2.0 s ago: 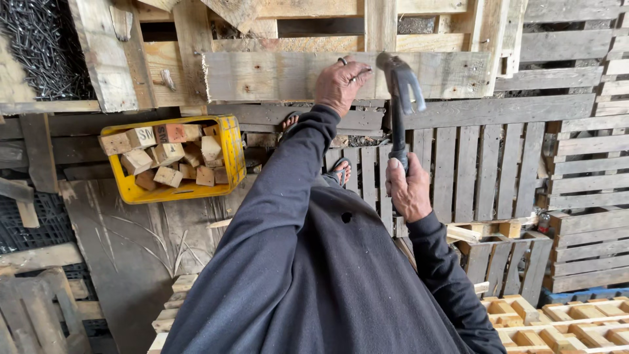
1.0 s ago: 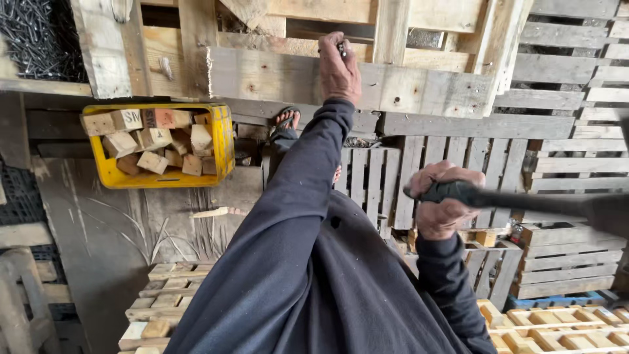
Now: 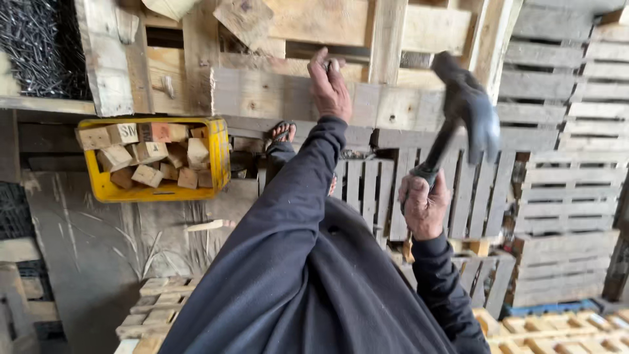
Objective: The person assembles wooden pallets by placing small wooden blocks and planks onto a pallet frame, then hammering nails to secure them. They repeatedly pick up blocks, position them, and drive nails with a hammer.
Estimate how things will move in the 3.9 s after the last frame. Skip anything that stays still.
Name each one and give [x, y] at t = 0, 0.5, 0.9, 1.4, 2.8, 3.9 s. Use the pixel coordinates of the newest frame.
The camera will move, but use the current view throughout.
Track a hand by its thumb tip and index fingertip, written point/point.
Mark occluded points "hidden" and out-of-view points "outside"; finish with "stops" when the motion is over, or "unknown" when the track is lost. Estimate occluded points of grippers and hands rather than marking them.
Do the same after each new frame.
black claw hammer: [447, 133] [395, 159] [386, 167] [377, 171] [525, 222] [347, 145]
handful of nails: [329, 68] [329, 69] [325, 101] [337, 115] hidden hidden
left hand: [334, 63]/[328, 47] [341, 62]/[341, 64] [334, 104]/[335, 109] [348, 120]/[349, 112] [321, 59]/[308, 77] [318, 55]/[308, 70]
right hand: [417, 179]/[414, 177] [385, 183]/[382, 193] [370, 198]/[366, 204] [362, 200]/[361, 207] [474, 225]/[468, 209] [344, 177]/[345, 182]

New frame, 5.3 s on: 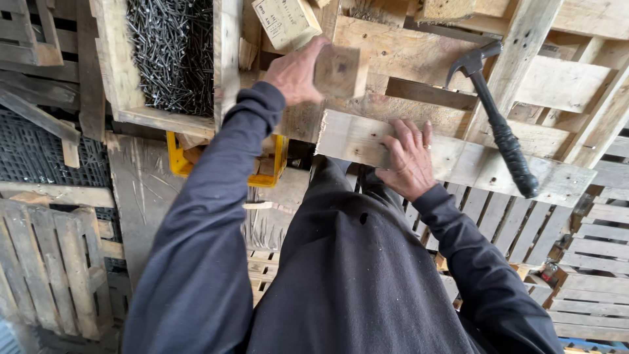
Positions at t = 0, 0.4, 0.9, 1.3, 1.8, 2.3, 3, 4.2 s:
weathered grey plank with attached blocks: [452, 160] [455, 162] [459, 151] [450, 155] [445, 159] [440, 149] [440, 156] [425, 162]
wooden block: [341, 72] [311, 92] [283, 82] [331, 119] hidden hidden hidden hidden
handful of nails: hidden hidden hidden hidden [290, 126] [311, 125] hidden hidden
left hand: [320, 98]/[322, 46] [287, 110]/[287, 78] [274, 96]/[274, 102] [330, 149]/[328, 102] [307, 130]/[305, 104] [321, 123]/[318, 120] [323, 137]/[304, 100] unknown
right hand: [378, 173]/[384, 140] [383, 178]/[392, 145] [397, 157]/[410, 124] [392, 162]/[403, 132] [379, 171]/[382, 143] [352, 159]/[362, 137] [329, 155]/[334, 106] [327, 162]/[332, 111]

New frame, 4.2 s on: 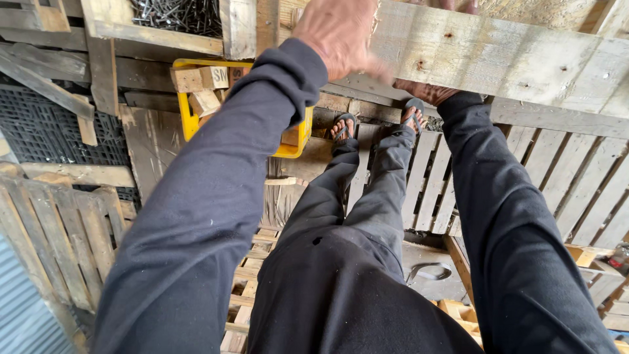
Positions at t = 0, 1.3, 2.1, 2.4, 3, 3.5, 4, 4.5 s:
black claw hammer: outside outside outside outside outside outside [484, 111] [508, 79]
weathered grey plank with attached blocks: [541, 64] [541, 56] [562, 61] [577, 57] [587, 57] stops
handful of nails: hidden [360, 41] [357, 47] [362, 56] [374, 78] [390, 25] [405, 26] [412, 23]
right hand: [392, 74]/outside [469, 16]/outside [404, 62]/outside [392, 86]/[420, 37] outside outside [476, 160]/[483, 163] [504, 135]/[500, 141]

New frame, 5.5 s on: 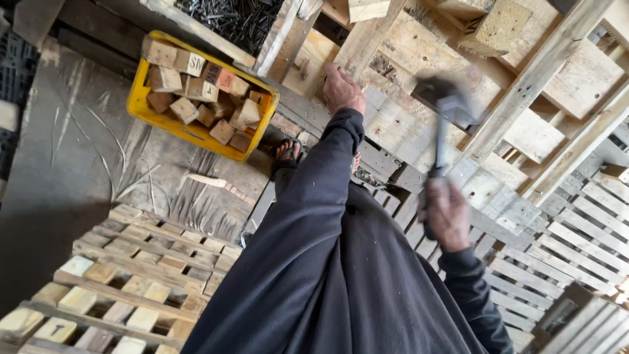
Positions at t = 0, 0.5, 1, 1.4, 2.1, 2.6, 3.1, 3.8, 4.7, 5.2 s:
black claw hammer: [441, 148] [405, 158] [399, 155] [402, 147] [398, 173] [407, 168] [420, 185] [397, 154] [450, 165] [495, 173]
wooden block: hidden hidden hidden hidden hidden hidden hidden [345, 110] [356, 115] [354, 121]
left hand: [341, 67]/[341, 64] [340, 66]/[339, 58] [339, 66]/[338, 61] [341, 57]/[342, 59] [362, 109]/[362, 102] [366, 114]/[369, 109] [331, 116]/[332, 121] [377, 132]/[337, 98] [381, 129]/[342, 96] [372, 130]/[336, 101]
right hand: [436, 184]/[429, 187] [410, 184]/[408, 184] [402, 185]/[401, 183] [398, 180]/[395, 189] [390, 203]/[388, 207] [391, 203]/[389, 200] [397, 205]/[396, 196] [402, 183]/[402, 188] outside [446, 205]/[441, 187]

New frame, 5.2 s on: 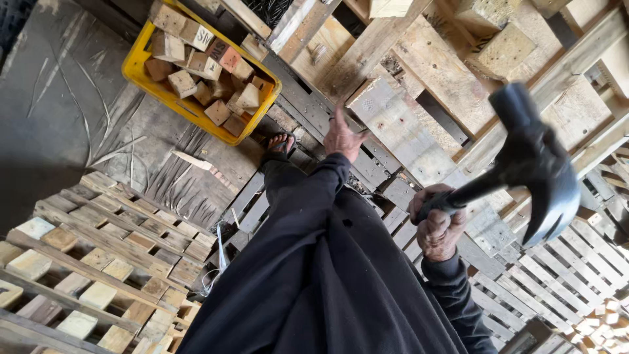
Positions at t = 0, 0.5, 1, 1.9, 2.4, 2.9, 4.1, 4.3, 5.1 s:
black claw hammer: [486, 184] [387, 161] [532, 148] hidden hidden hidden hidden hidden hidden
weathered grey plank with attached blocks: [430, 165] [429, 175] [422, 176] [372, 201] [168, 224] [121, 280] outside outside outside
left hand: [369, 131]/[338, 96] [345, 136]/[362, 150] [375, 133]/[364, 140] [321, 156]/[311, 180] [101, 240]/[111, 215] [94, 309]/[105, 285] outside outside outside
right hand: [434, 210]/[431, 193] [391, 195]/[387, 201] [511, 173]/[519, 173] [404, 194]/[411, 182] [202, 175]/[215, 162] [147, 224]/[157, 207] outside outside outside

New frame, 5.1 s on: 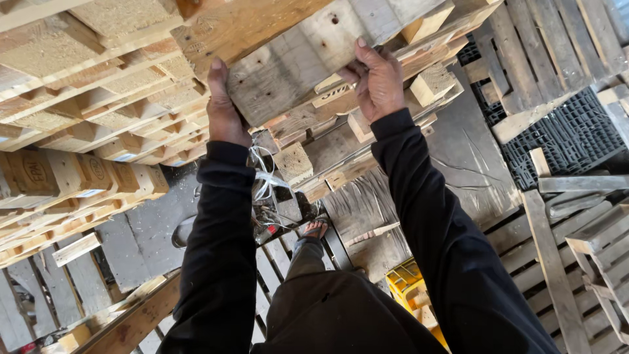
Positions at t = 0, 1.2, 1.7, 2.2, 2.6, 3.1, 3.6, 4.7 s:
weathered grey plank with attached blocks: [378, 15] [369, 31] [366, 28] [345, 33] [335, 38] [334, 37] [334, 43] [329, 48]
left hand: [212, 64]/[239, 60] [229, 96]/[234, 91] [283, 120]/[244, 76] [270, 120]/[229, 82] [231, 132]/[241, 125] [218, 99]/[239, 93] [194, 104]/[211, 90] [203, 67]/[214, 58]
right hand: [362, 37]/[358, 37] [394, 63]/[374, 84] [387, 276]/[388, 284] [396, 254]/[389, 257] [395, 287]/[390, 293] [401, 250]/[398, 248] [532, 23]/[517, 27] outside

